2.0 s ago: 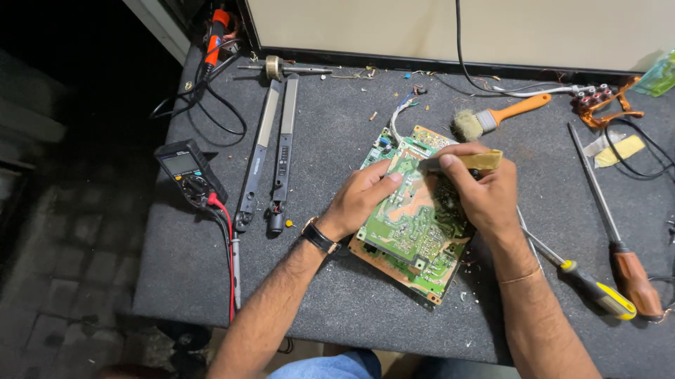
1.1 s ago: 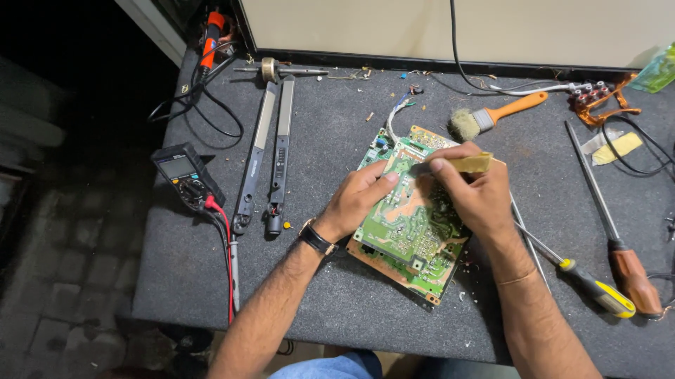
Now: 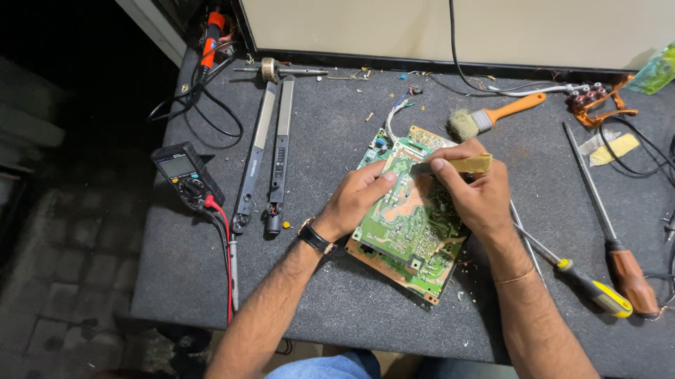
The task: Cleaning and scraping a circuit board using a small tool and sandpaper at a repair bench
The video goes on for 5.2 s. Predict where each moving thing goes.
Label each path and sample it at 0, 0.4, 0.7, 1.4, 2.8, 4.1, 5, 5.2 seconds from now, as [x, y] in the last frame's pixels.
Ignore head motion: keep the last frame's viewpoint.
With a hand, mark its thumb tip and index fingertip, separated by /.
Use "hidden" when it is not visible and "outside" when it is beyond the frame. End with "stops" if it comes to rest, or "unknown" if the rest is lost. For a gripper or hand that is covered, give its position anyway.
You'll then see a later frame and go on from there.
green circuit board with white cable: [410, 206] [412, 207] [411, 206] [412, 206] [410, 204] [410, 205] [392, 124] [432, 162]
scraper blade with yellow taped handle: [451, 166] [453, 164] [452, 165] [460, 162] [454, 163] [449, 167] [557, 138] [545, 134]
left hand: [390, 176]/[396, 189] [394, 177]/[401, 188] [392, 176]/[400, 188] [390, 178]/[396, 187] [387, 173]/[396, 184] [390, 172]/[400, 177] [391, 167]/[386, 116] [418, 199]/[436, 161]
right hand: [437, 158]/[432, 153] [435, 160]/[432, 155] [436, 160]/[433, 155] [439, 159]/[435, 155] [437, 157]/[433, 153] [436, 159]/[431, 156] [547, 122]/[544, 123] [532, 120]/[526, 120]

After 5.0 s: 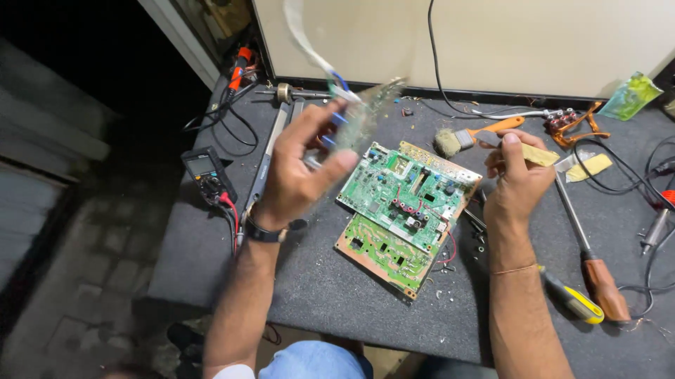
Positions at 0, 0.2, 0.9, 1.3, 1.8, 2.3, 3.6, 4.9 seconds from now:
green circuit board with white cable: [356, 124] [398, 161] [399, 167] [405, 181] [404, 182] [402, 168] [401, 176] [404, 207]
scraper blade with yellow taped handle: [520, 151] [510, 147] [504, 147] [467, 158] [458, 161] [495, 165] [481, 161] hidden
left hand: [353, 156]/[354, 120] [387, 193]/[400, 160] [372, 179]/[368, 158] [370, 220]/[366, 206] [390, 157]/[372, 158] [370, 167]/[368, 154] [355, 175]/[362, 155] [363, 162]/[381, 157]
right hand: [510, 136]/[509, 139] [497, 135]/[494, 135] [498, 135]/[499, 134] [454, 150]/[450, 151] [445, 152]/[444, 151] [485, 152]/[480, 148] [469, 149]/[472, 148] unknown

